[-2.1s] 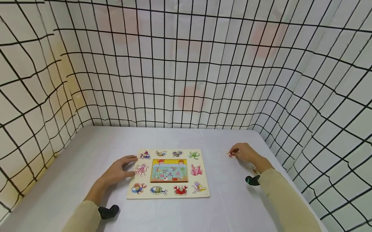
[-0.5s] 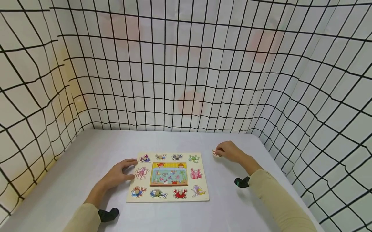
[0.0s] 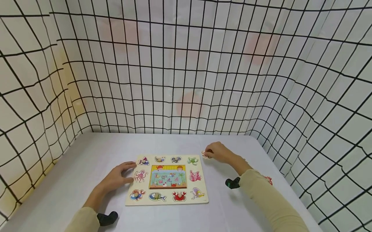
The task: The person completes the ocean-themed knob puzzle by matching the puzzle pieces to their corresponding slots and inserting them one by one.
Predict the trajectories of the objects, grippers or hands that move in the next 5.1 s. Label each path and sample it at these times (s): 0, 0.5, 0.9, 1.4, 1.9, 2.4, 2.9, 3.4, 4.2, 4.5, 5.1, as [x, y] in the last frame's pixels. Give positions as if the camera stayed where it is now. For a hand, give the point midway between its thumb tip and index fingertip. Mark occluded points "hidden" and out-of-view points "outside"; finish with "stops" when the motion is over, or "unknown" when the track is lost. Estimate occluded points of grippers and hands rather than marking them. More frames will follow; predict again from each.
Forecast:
pink octopus puzzle piece: [206, 155] [194, 156] [186, 159] [176, 161] [168, 165] [157, 170] [147, 173] [140, 177] stops
right hand: [207, 155] [195, 157] [187, 160] [177, 162] [169, 165] [158, 170] [148, 174] [142, 175] [140, 176] [144, 175] [152, 171]

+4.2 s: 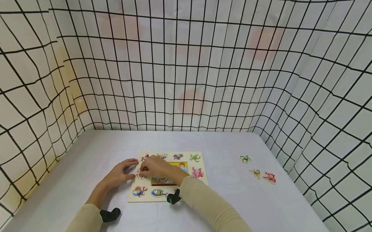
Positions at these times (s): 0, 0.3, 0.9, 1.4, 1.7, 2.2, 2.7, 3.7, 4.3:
right hand: [143, 173] [146, 172] [154, 168] [161, 166] [164, 167] [173, 165] [185, 161] [216, 152] [229, 152]

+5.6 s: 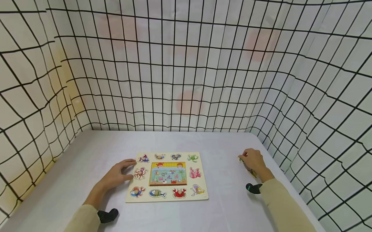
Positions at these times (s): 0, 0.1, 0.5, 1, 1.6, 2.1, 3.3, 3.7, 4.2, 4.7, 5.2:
green turtle puzzle piece: [242, 159] [242, 158] [242, 154] [235, 151] [229, 150] [224, 151] [197, 153] [193, 156] stops
right hand: [243, 157] [243, 156] [244, 152] [238, 150] [231, 149] [227, 150] [199, 152] [196, 153] [193, 156] [192, 158] [195, 156]

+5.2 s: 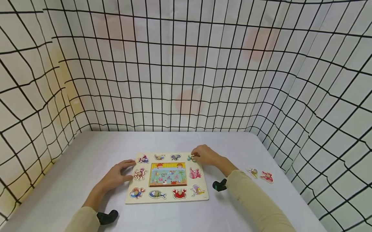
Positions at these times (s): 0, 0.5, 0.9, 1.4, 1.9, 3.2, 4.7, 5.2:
yellow and purple fish puzzle piece: [253, 172] hidden hidden hidden hidden [252, 170] [238, 169] [232, 169]
right hand: [195, 156] [206, 154] [210, 154] [216, 155] [225, 156] [252, 169] [239, 167] [234, 167]

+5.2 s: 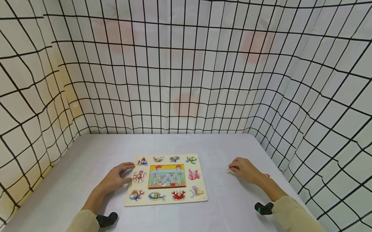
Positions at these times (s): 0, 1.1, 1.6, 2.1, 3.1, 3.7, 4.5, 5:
yellow and purple fish puzzle piece: [231, 170] [222, 172] [217, 174] [212, 178] [195, 191] stops
right hand: [232, 168] [223, 170] [218, 172] [212, 176] [197, 191] [195, 193] [200, 190] [208, 184]

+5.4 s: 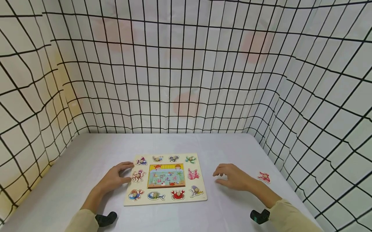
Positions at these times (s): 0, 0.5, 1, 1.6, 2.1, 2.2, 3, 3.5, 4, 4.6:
pink-red squid puzzle piece: [264, 177] [264, 177] [264, 177] [264, 177] [263, 176] [263, 176] [248, 168] [240, 166] [230, 165] [217, 165]
right hand: [217, 179] [231, 174] [248, 173] [262, 176] [264, 176] [265, 176] [249, 166] [242, 166] [231, 166] [219, 166]

